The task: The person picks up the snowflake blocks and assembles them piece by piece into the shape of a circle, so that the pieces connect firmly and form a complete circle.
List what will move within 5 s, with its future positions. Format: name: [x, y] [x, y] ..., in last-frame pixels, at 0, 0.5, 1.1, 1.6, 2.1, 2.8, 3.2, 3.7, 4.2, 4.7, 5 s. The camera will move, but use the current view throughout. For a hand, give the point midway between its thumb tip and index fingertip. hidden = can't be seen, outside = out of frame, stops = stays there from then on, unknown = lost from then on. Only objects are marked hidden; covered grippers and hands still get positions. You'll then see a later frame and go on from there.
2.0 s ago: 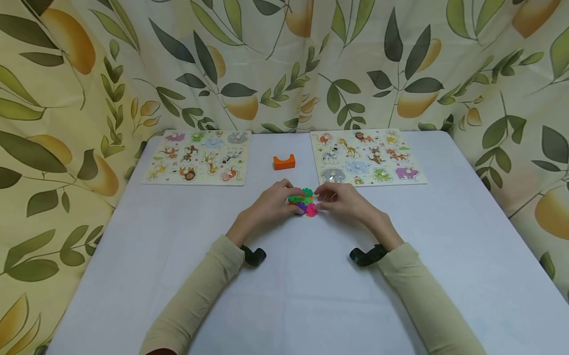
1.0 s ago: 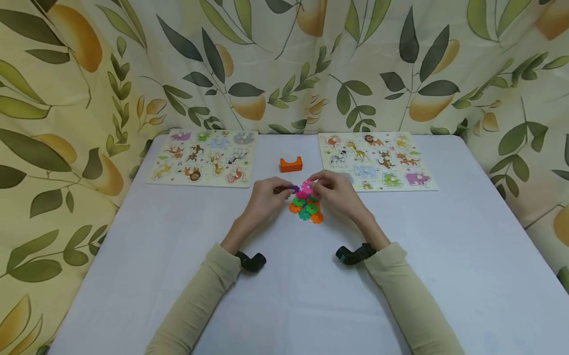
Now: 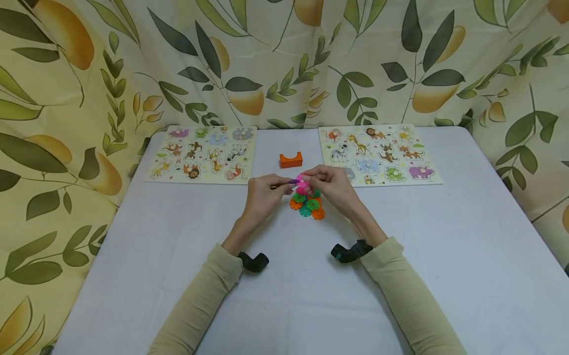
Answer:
purple snowflake block: [294, 181] [290, 198] [281, 195] [282, 198] [282, 199] [283, 203] stops
pink snowflake block: [301, 181] [296, 189] [286, 187] [287, 188] [287, 188] [287, 194] stops
magenta snowflake block: [302, 190] [302, 190] [302, 190] [303, 191] [299, 185] [294, 190] [294, 186] [289, 183] [289, 182] [293, 184] [295, 186]
light green snowflake block: [298, 198] [298, 198] [298, 198] [298, 198] [298, 198] [298, 198] [298, 198] [297, 200] [302, 187] [305, 180] [303, 179]
left hand: [304, 183] [307, 187] [295, 186] [297, 188] [296, 189] [298, 193] [297, 191] [294, 188] [294, 188] stops
right hand: [314, 177] [311, 183] [315, 187] [311, 191] [312, 184] [310, 188] [307, 184] [308, 197] [312, 187] [315, 177] [314, 177]

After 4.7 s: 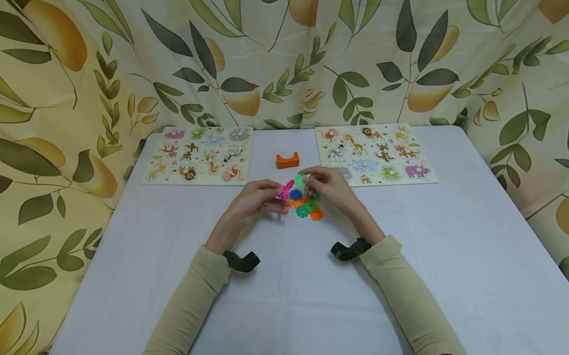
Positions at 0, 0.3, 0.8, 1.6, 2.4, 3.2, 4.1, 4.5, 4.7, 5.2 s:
purple snowflake block: [283, 203] [283, 204] [285, 206] [281, 214] [277, 219] [284, 221] [284, 223] [288, 222] [285, 226] [282, 220]
pink snowflake block: [284, 192] [284, 193] [286, 195] [280, 203] [273, 209] [278, 211] [278, 213] [281, 212] [278, 215] [275, 212]
magenta snowflake block: [290, 184] [291, 187] [292, 189] [286, 197] [278, 202] [280, 202] [281, 204] [283, 202] [280, 205] [275, 203]
light green snowflake block: [301, 180] [299, 180] [298, 182] [292, 189] [283, 192] [283, 192] [285, 195] [288, 193] [285, 198] [278, 196]
blue snowflake block: [296, 194] [296, 194] [296, 194] [296, 194] [296, 194] [296, 191] [292, 190] [293, 186] [291, 190] [284, 186]
right hand: [312, 177] [311, 177] [309, 179] [304, 185] [309, 189] [309, 191] [306, 188] [306, 186] [305, 188] [302, 193]

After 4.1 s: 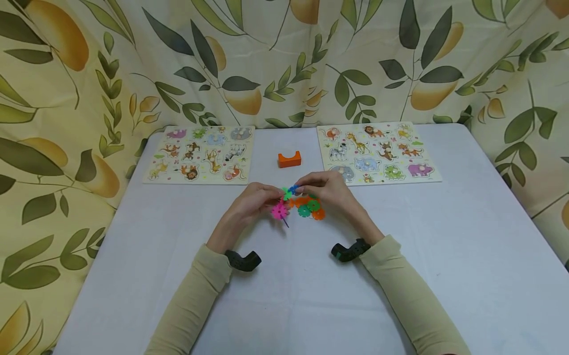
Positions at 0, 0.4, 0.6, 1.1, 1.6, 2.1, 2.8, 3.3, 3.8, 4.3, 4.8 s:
purple snowflake block: [285, 223] [290, 221] [287, 225] [284, 220] [286, 220] [286, 221] [286, 220] [286, 220] [288, 226] [295, 231] [299, 241]
pink snowflake block: [280, 212] [283, 211] [280, 214] [276, 212] [277, 211] [278, 212] [277, 211] [277, 211] [280, 217] [286, 223] [289, 234]
magenta snowflake block: [283, 203] [285, 201] [282, 204] [277, 203] [277, 202] [278, 203] [277, 202] [278, 203] [280, 208] [286, 215] [286, 225]
light green snowflake block: [287, 194] [290, 192] [287, 198] [280, 195] [279, 194] [281, 195] [280, 194] [280, 195] [283, 201] [287, 205] [284, 213]
blue snowflake block: [293, 189] [294, 186] [292, 190] [286, 185] [287, 185] [287, 186] [286, 184] [287, 185] [290, 191] [292, 198] [289, 206]
orange snowflake block: [292, 203] [292, 203] [292, 203] [292, 203] [290, 203] [291, 203] [296, 179] [296, 182] [298, 186] [299, 189] [295, 199]
right hand: [308, 187] [308, 185] [306, 187] [304, 192] [301, 203] [302, 203] [311, 178] [310, 179] [310, 184] [312, 185] [307, 191]

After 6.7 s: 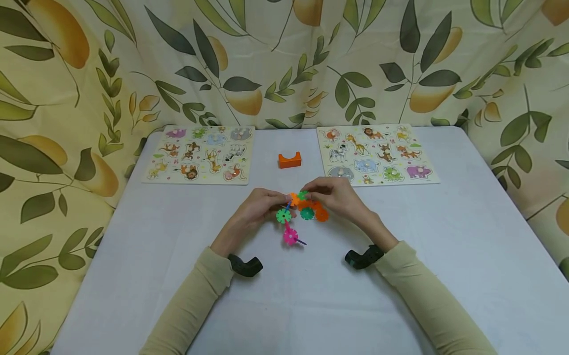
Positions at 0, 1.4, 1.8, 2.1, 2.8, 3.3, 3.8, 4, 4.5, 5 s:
purple snowflake block: [301, 243] [312, 239] [314, 241] [313, 241] [319, 235] [317, 234] [317, 235] [316, 238] [314, 243] [312, 238]
pink snowflake block: [291, 236] [300, 237] [301, 239] [301, 240] [307, 234] [305, 233] [304, 235] stops
magenta snowflake block: [287, 227] [294, 229] [294, 231] [294, 232] [299, 226] [297, 225] [297, 227] stops
teal green snowflake block: [316, 195] [316, 195] [316, 195] [317, 192] [315, 190] [311, 182] [307, 188] [305, 189] stops
right hand: [314, 195] [310, 192] [320, 185] [324, 189] [327, 190] [320, 180] [314, 185] [313, 187] stops

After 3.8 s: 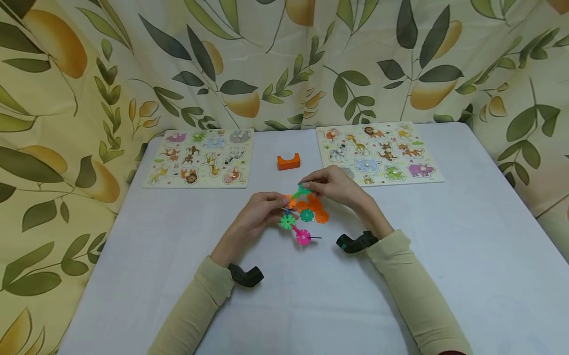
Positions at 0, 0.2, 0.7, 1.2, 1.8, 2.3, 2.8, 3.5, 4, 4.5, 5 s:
pink snowflake block: [303, 238] [303, 240] [301, 243] [299, 240] [296, 239] [297, 236] [293, 239] [293, 233] [310, 240] [299, 249] [295, 247]
magenta snowflake block: [296, 230] [295, 232] [294, 235] [292, 232] [289, 231] [289, 230] [286, 230] [285, 226] [301, 234] [289, 243] [285, 243]
light green snowflake block: [288, 221] [287, 224] [287, 226] [285, 223] [282, 223] [282, 221] [279, 221] [278, 218] [292, 228] [280, 238] [276, 238]
blue snowflake block: [289, 212] [289, 214] [288, 216] [287, 214] [284, 213] [283, 211] [281, 211] [279, 208] [289, 219] [278, 228] [273, 229]
orange snowflake block: [292, 203] [291, 205] [292, 209] [289, 206] [286, 205] [286, 202] [285, 203] [282, 199] [288, 208] [276, 217] [270, 219]
green snowflake block: [297, 196] [297, 198] [297, 201] [295, 199] [292, 198] [292, 196] [291, 197] [288, 194] [293, 200] [281, 209] [275, 209]
teal green snowflake block: [304, 189] [303, 191] [304, 196] [301, 194] [299, 194] [300, 190] [298, 194] [295, 190] [299, 194] [288, 201] [280, 200]
right hand: [313, 186] [311, 188] [311, 192] [308, 190] [306, 190] [308, 186] [307, 189] [304, 184] [305, 188] [304, 190] [309, 206]

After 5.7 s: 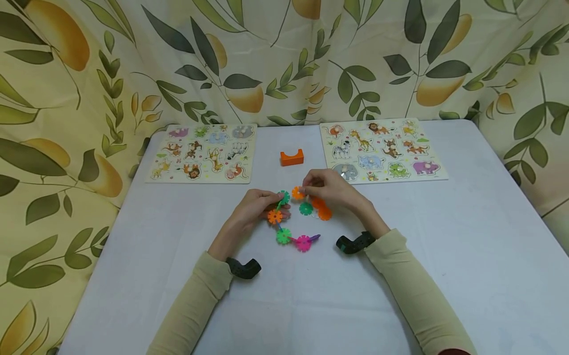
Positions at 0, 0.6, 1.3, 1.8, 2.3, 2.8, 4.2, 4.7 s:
purple snowflake block: [315, 238] [316, 235] [313, 241] [322, 235] [323, 232] [321, 232] [323, 233] [331, 225]
pink snowflake block: [303, 243] [306, 241] [302, 247] [313, 242] [313, 240] [313, 240] [314, 241] [327, 236]
magenta snowflake block: [293, 240] [296, 237] [292, 242] [302, 240] [303, 240] [303, 241] [304, 242] [319, 238]
light green snowflake block: [284, 236] [287, 234] [283, 237] [293, 238] [294, 239] [293, 239] [294, 240] [309, 240]
blue snowflake block: [278, 227] [282, 225] [279, 228] [286, 230] [285, 232] [285, 231] [286, 233] [300, 235]
orange snowflake block: [275, 217] [276, 215] [274, 219] [279, 222] [278, 223] [278, 223] [280, 224] [291, 229]
green snowflake block: [279, 206] [280, 205] [280, 208] [281, 211] [279, 211] [278, 211] [280, 212] [289, 218]
teal green snowflake block: [284, 198] [283, 196] [286, 200] [285, 203] [283, 204] [282, 204] [284, 207] [288, 210]
orange snowflake block: [316, 199] [316, 199] [316, 199] [316, 199] [316, 199] [314, 194] [296, 190] [297, 190]
right hand: [313, 191] [308, 190] [305, 194] [303, 192] [318, 183] [325, 192] [308, 188] [307, 186]

